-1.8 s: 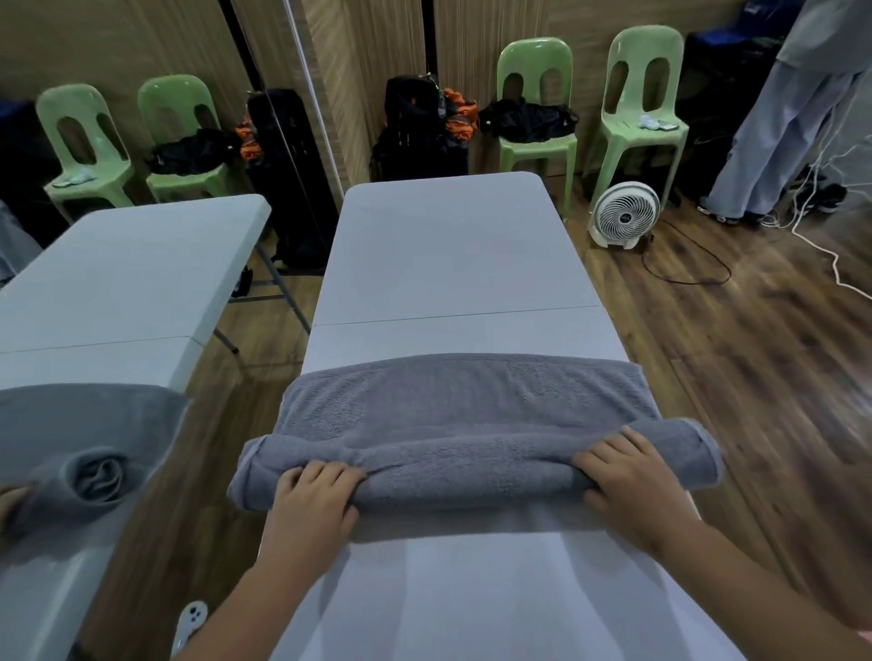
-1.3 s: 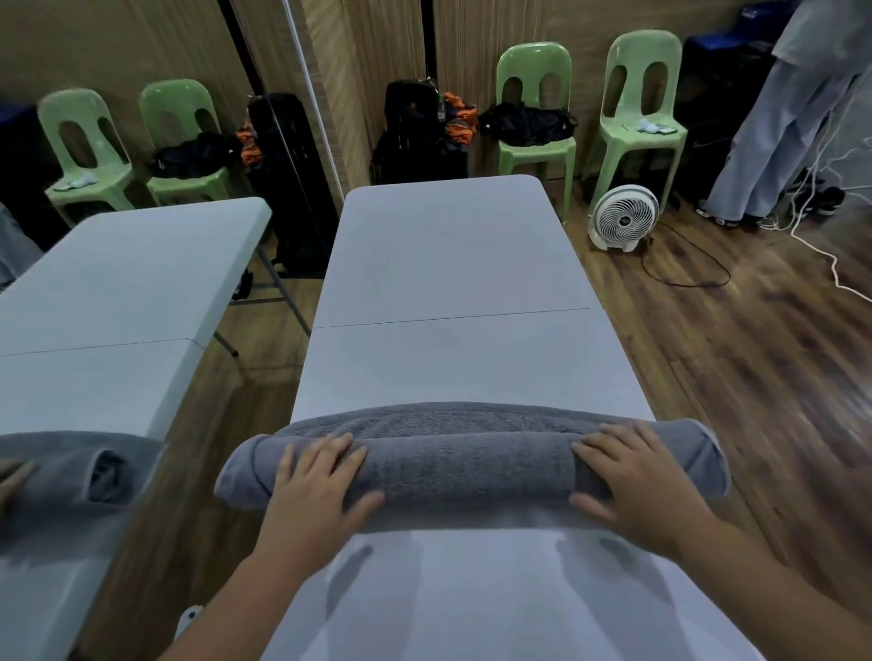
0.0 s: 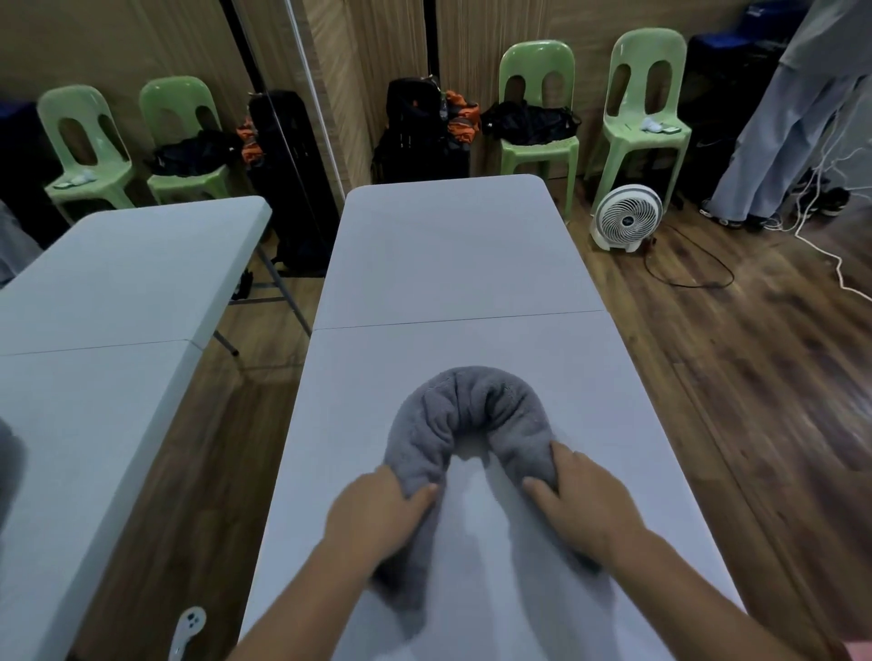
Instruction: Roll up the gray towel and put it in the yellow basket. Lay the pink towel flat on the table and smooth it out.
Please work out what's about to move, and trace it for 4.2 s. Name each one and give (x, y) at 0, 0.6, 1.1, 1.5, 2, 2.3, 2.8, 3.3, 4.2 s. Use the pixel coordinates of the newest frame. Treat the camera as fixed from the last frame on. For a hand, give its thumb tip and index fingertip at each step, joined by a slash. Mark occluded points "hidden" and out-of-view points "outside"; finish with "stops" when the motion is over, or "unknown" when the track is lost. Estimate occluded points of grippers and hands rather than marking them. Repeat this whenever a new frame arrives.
gray towel: (471, 402) (462, 436) (477, 434) (615, 396) outside outside outside outside outside
left hand: (435, 479)/(403, 491) (454, 530)/(470, 468) (438, 464)/(430, 394) (557, 410)/(551, 332) outside outside outside outside outside
right hand: (517, 483)/(542, 446) (514, 519)/(474, 425) (535, 480)/(495, 395) (664, 456)/(632, 345) outside outside outside outside outside

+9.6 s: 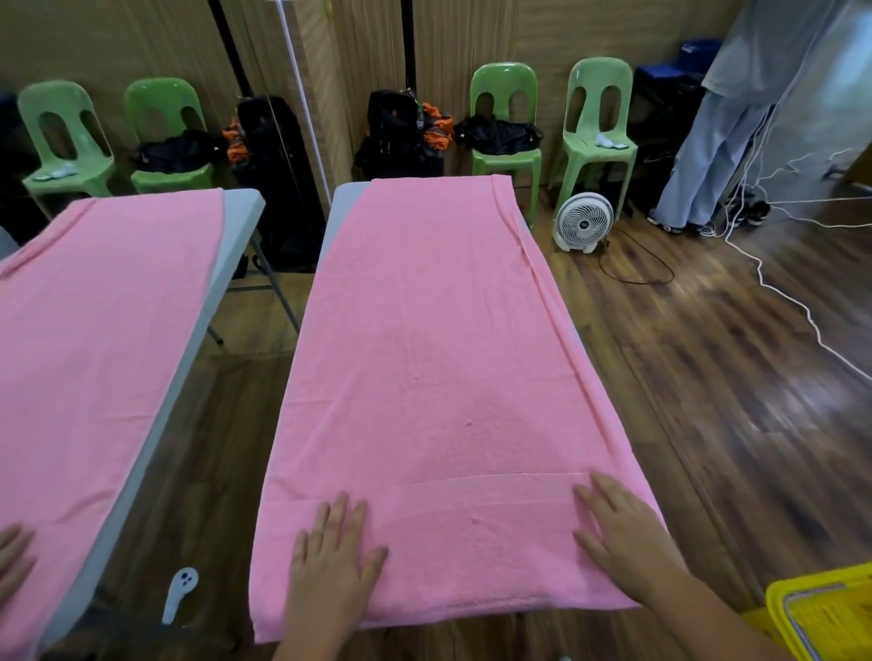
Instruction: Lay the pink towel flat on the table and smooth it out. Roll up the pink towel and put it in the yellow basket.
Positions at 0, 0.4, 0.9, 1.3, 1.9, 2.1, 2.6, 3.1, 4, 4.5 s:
pink towel: (443, 388) (455, 382) (468, 355) (445, 332) (433, 312) (441, 320) (456, 372) (447, 383) (450, 363) (446, 362)
left hand: (381, 547)/(360, 501) (466, 517)/(442, 480) (510, 520)/(483, 477) (367, 426)/(352, 412) (360, 347)/(350, 327) (357, 350)/(346, 329) (418, 586)/(409, 530) (309, 650)/(320, 593) (317, 583)/(325, 537) (250, 567)/(260, 564)
right hand: (587, 529)/(591, 492) (544, 484)/(541, 448) (613, 427)/(606, 415) (527, 406)/(529, 390) (501, 332)/(503, 314) (568, 333)/(581, 325) (550, 540)/(534, 495) (579, 609)/(570, 567) (588, 542)/(560, 508) (651, 507)/(646, 510)

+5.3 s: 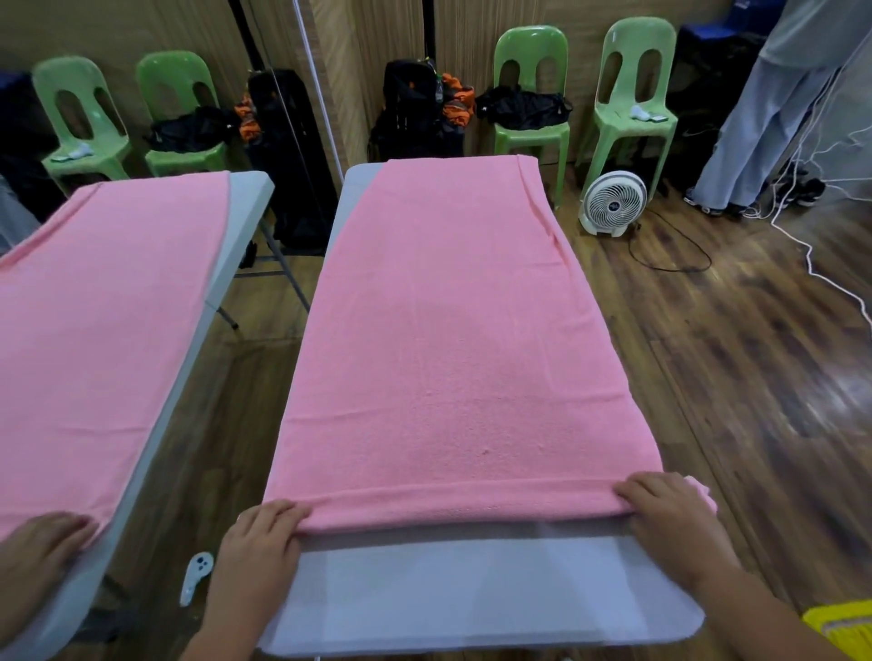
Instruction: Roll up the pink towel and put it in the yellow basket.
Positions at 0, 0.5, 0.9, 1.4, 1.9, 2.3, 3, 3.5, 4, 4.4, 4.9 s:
pink towel: (461, 348) (457, 348) (460, 345) (458, 347) (462, 363) (462, 352) (467, 357) (468, 369) (469, 355) (469, 370) (471, 364)
left hand: (294, 541)/(303, 524) (286, 504)/(291, 492) (287, 525)/(294, 524) (300, 503)/(307, 489) (296, 523)/(308, 522) (313, 519)/(323, 484) (324, 499)/(330, 478) (315, 484)/(327, 484) (321, 490)/(332, 470) (319, 475)/(326, 479) (329, 487)/(342, 460)
right hand: (634, 521)/(619, 501) (634, 475)/(624, 467) (646, 497)/(636, 492) (621, 492)/(611, 482) (635, 496)/(626, 495) (609, 510)/(592, 474) (610, 503)/(594, 469) (626, 480)/(621, 472) (616, 478)/(599, 453) (612, 453)/(607, 458) (616, 496)/(600, 449)

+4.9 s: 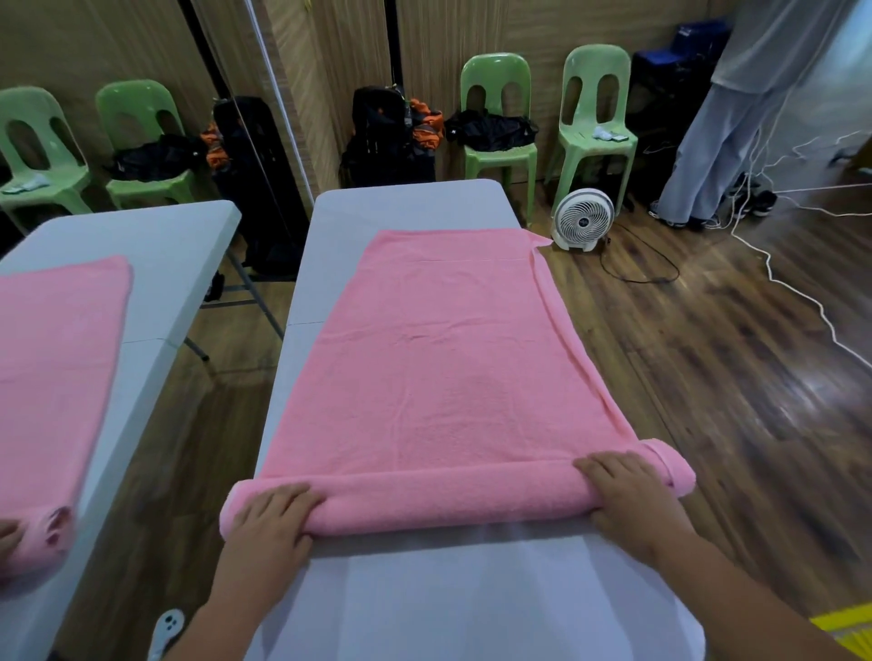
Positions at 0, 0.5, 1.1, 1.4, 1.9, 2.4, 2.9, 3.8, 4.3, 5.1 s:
pink towel: (450, 398) (449, 399) (453, 429) (456, 419) (458, 439) (464, 427) (460, 421) (423, 416) (370, 412) (425, 420)
left hand: (302, 543)/(316, 510) (293, 535)/(306, 520) (280, 575)/(296, 557) (314, 558)/(317, 526) (286, 571)/(302, 554) (310, 500)/(307, 510) (368, 426)/(359, 389) (260, 455)/(237, 442) (274, 436)/(263, 438) (324, 443)/(313, 450)
right hand: (605, 529)/(586, 479) (690, 497)/(684, 470) (625, 531)/(609, 511) (598, 538)/(588, 506) (614, 544)/(602, 521) (604, 492)/(603, 494) (537, 478)/(544, 473) (429, 391)/(435, 384) (290, 357)/(281, 361) (357, 372)/(356, 358)

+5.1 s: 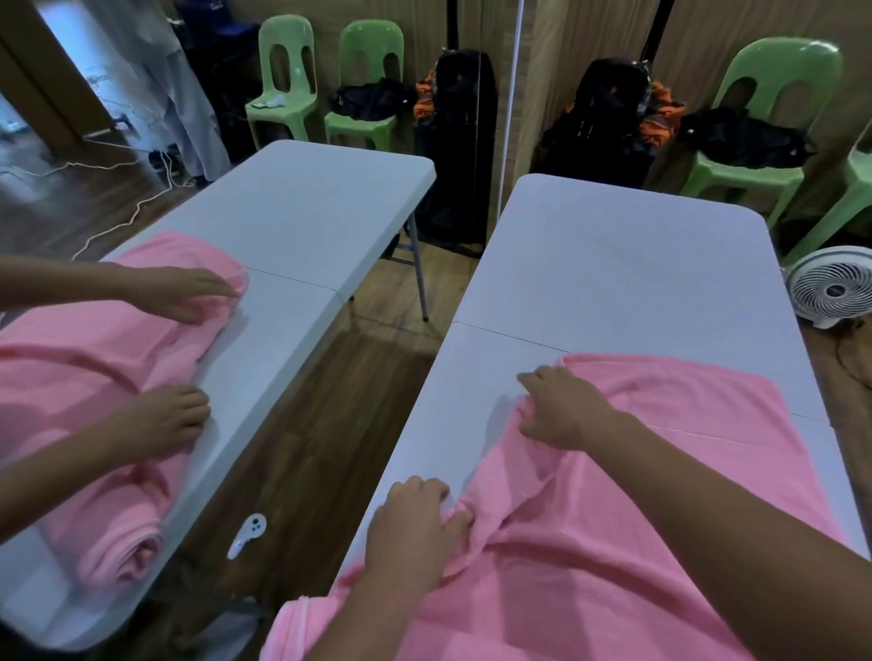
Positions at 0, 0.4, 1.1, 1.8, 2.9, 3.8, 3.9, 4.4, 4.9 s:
pink towel: (599, 532) (567, 488) (571, 477) (619, 551) (608, 598) (620, 549) (622, 557) (621, 531) (610, 589)
left hand: (466, 500)/(448, 494) (432, 474)/(429, 474) (481, 405)/(475, 382) (412, 597)/(402, 562) outside/(407, 626) (400, 613)/(422, 569) (404, 609)/(416, 579) (441, 544)/(440, 511) (406, 619)/(422, 580)
right hand: (526, 421)/(526, 399) (513, 341)/(515, 343) (625, 412)/(635, 390) outside/(713, 627) outside outside outside outside/(775, 626) outside

